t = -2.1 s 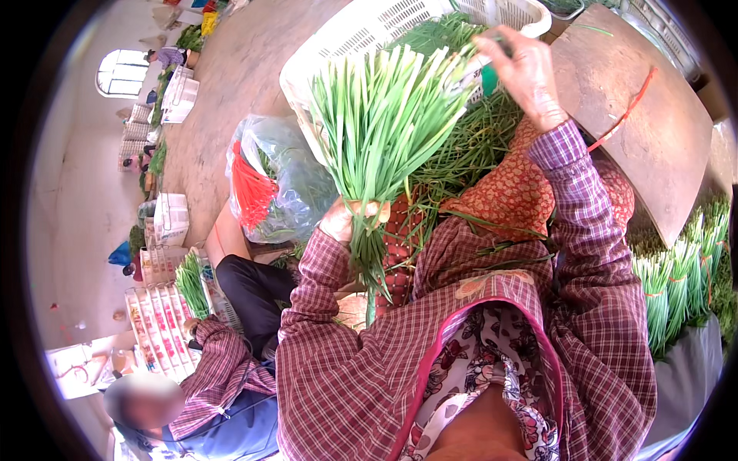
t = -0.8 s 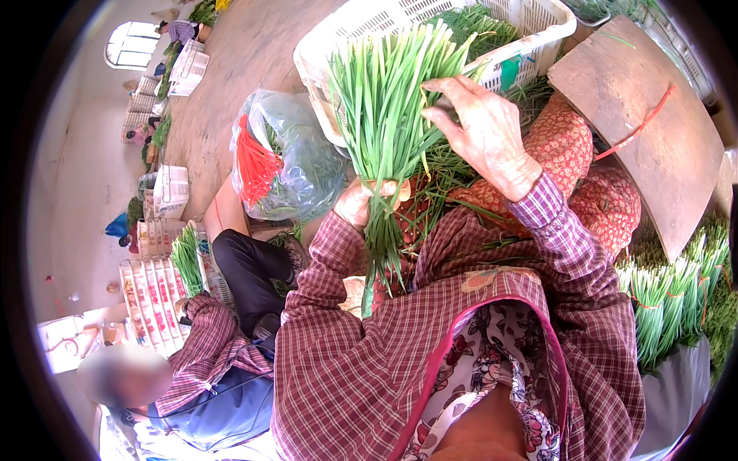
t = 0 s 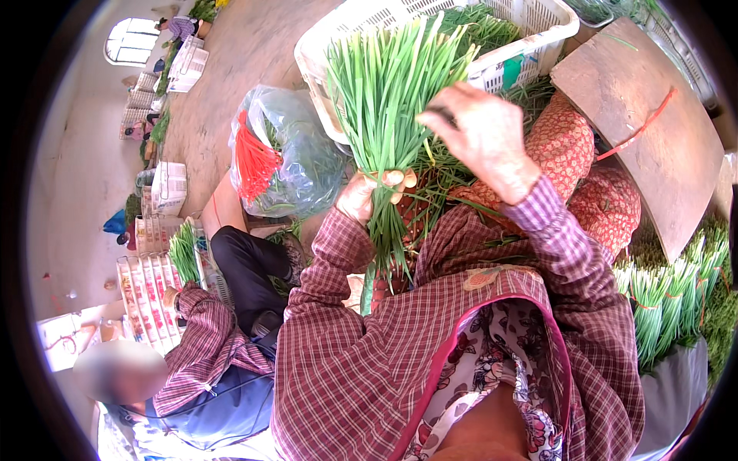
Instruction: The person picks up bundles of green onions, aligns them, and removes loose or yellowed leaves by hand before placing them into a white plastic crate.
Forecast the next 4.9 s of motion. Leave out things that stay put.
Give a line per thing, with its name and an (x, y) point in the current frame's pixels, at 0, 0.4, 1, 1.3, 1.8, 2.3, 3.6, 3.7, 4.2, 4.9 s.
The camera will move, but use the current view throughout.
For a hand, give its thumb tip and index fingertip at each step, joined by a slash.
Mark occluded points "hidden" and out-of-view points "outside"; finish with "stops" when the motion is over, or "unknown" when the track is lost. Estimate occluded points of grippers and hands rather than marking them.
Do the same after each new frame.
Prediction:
bunch of green onions: (386, 121) (388, 121) (389, 122) (387, 124) (395, 128) (385, 133) (404, 135) (407, 136) (379, 115) (387, 132)
yellowed green onion leaf: hidden hidden hidden (445, 137) (566, 37) (537, 59) hidden hidden hidden hidden
left hand: (397, 174)/(406, 164) (395, 175)/(405, 169) (398, 176)/(408, 163) (395, 177)/(406, 164) (387, 187)/(402, 176) (376, 194)/(389, 181) (387, 197)/(401, 185) (390, 199)/(402, 186) (380, 176)/(393, 158) (379, 201)/(390, 172)
right hand: (426, 119)/(446, 113) (424, 133)/(427, 140) (421, 137)/(440, 131) (441, 114)/(435, 125) (567, 31)/(554, 29) (505, 70)/(505, 55) (477, 80)/(475, 70) (482, 70)/(480, 62) (493, 68)/(492, 39) (407, 59)/(409, 52)

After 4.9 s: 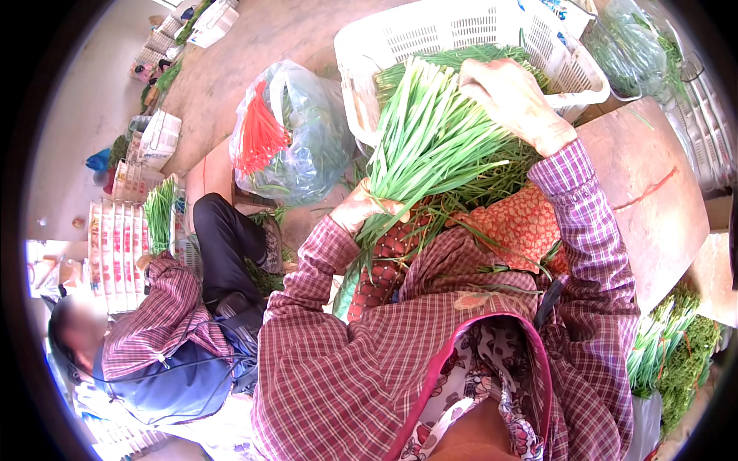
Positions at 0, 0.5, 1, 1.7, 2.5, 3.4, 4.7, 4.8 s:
bunch of green onions: (421, 148) (416, 153) (404, 153) (401, 147) (415, 148) (362, 123) (494, 174) (487, 176)
left hand: (397, 211)/(412, 187) (382, 213)/(394, 184) (376, 210)/(388, 192) (386, 202)/(398, 187) (383, 207)/(397, 182) (358, 175)/(371, 162) (422, 117)/(468, 80) (427, 111)/(481, 78)
right hand: (465, 87)/(467, 81) (471, 98)/(472, 85) (573, 95)/(580, 90) (436, 115)/(449, 103) (491, 84)/(499, 81) (497, 154)/(503, 123) (503, 157)/(480, 136) (493, 161)/(474, 141)

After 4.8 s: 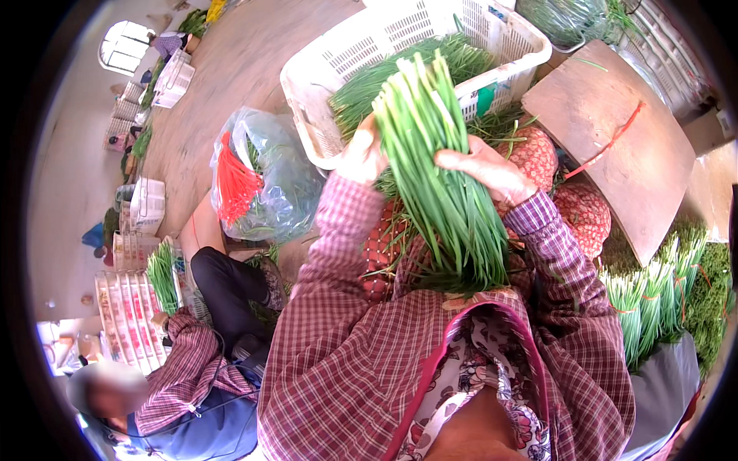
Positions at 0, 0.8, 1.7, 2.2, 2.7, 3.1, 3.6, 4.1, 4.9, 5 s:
bunch of green onions: (441, 173) (447, 192) (457, 200) (467, 207) (452, 197) (443, 203) (313, 110) (313, 108) (327, 108) (325, 110)
left hand: (362, 131)/(412, 83) (400, 121)/(428, 77) (432, 134)/(453, 113) (430, 158)/(444, 143) (419, 116)/(432, 94) (396, 111)/(411, 88) (200, 47)/(203, 38) (211, 58)/(210, 50) (242, 55)/(238, 42) (243, 55)/(239, 41)
right hand: (440, 158)/(423, 144) (444, 138)/(463, 128) (411, 99)/(408, 74) (419, 145)/(408, 129) (429, 132)/(438, 84) (412, 142)/(404, 138) (456, 145)/(457, 128) (386, 114)/(389, 107) (356, 101)/(361, 94) (356, 101)/(361, 93)

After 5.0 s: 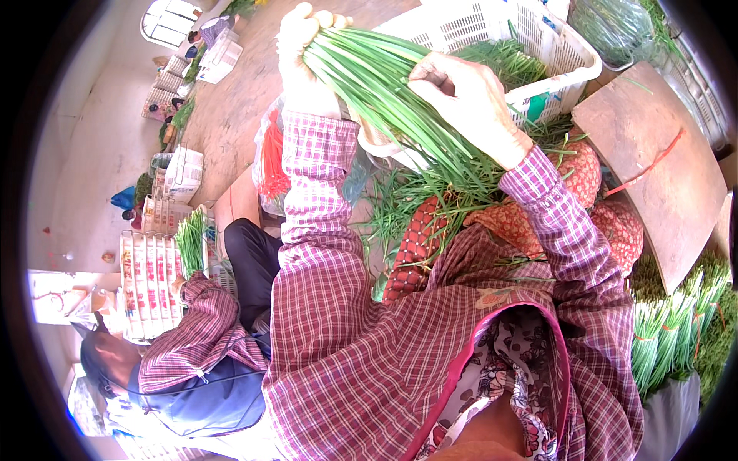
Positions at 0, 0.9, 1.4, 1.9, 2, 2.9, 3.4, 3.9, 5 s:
bunch of green onions: (386, 90) (376, 74) (417, 116) (439, 143) (438, 144) (459, 153) (527, 196) (517, 197) (517, 195)
left hand: (309, 25)/(305, 12) outside (509, 149)/(510, 146) (539, 186)/(543, 180) (545, 187)/(545, 181) (565, 181)/(573, 184) (573, 284)/(572, 282) (575, 286)/(580, 281) (574, 291)/(577, 285)
right hand: (418, 85)/(423, 79) (478, 153)/(480, 146) (516, 181)/(518, 176) (456, 137)/(446, 135) (453, 136)/(443, 137) (476, 144)/(477, 138) (499, 164)/(494, 161) (516, 189)/(525, 179) (517, 194)/(520, 185)

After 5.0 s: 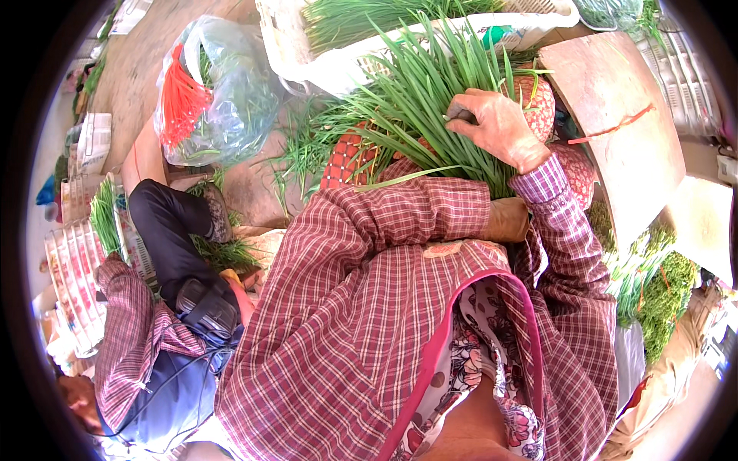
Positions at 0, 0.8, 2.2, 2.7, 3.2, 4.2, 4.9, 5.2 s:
bunch of green onions: (444, 121) (458, 118) (459, 127) (457, 126) (461, 123) (293, 50) (327, 64) (327, 65)
left hand: (508, 227)/(511, 221) (517, 219)/(512, 215) (505, 233)/(503, 227) (506, 232)/(504, 224) (515, 237)/(511, 229) (125, 60)/(128, 60) (149, 71)/(130, 62) (153, 75)/(133, 64)
right hand: (454, 123)/(458, 114) (433, 19)/(441, 15) (470, 39)/(480, 37) (486, 44)/(489, 38) (523, 16)/(526, 11) (508, 63)/(504, 49) (423, 17)/(415, 12) outside

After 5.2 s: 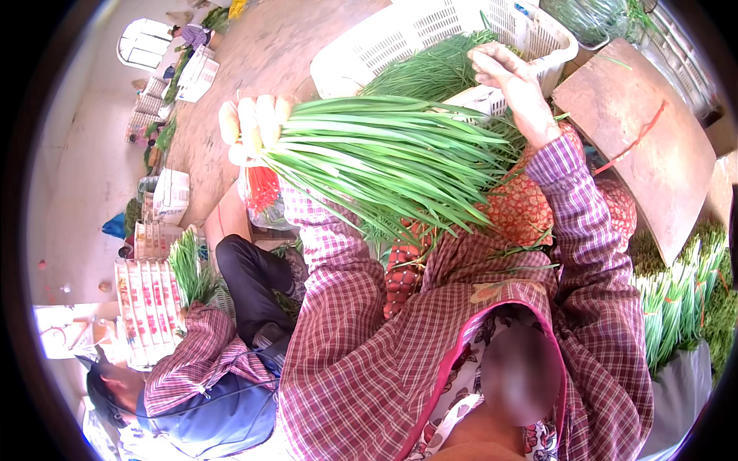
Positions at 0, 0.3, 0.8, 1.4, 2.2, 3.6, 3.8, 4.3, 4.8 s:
bunch of green onions: (375, 150) (374, 149) (373, 153) (369, 117) (445, 147) (455, 214) (460, 213) (464, 210) (467, 211)
left hand: (248, 153)/(232, 142) (247, 153)/(233, 142) (250, 142)/(247, 138) (320, 72)/(309, 63) (296, 112)/(371, 49) (440, 152)/(465, 135) (452, 143)/(470, 137) (460, 146)/(469, 132) (462, 153)/(470, 129)
right hand: (477, 50)/(469, 56) (453, 100)/(451, 102) (426, 98)/(433, 95) (384, 146)/(385, 47) (443, 145)/(417, 162) (432, 116)/(433, 112) (447, 81)/(447, 80) (452, 123)/(455, 109) (456, 125)/(461, 112)

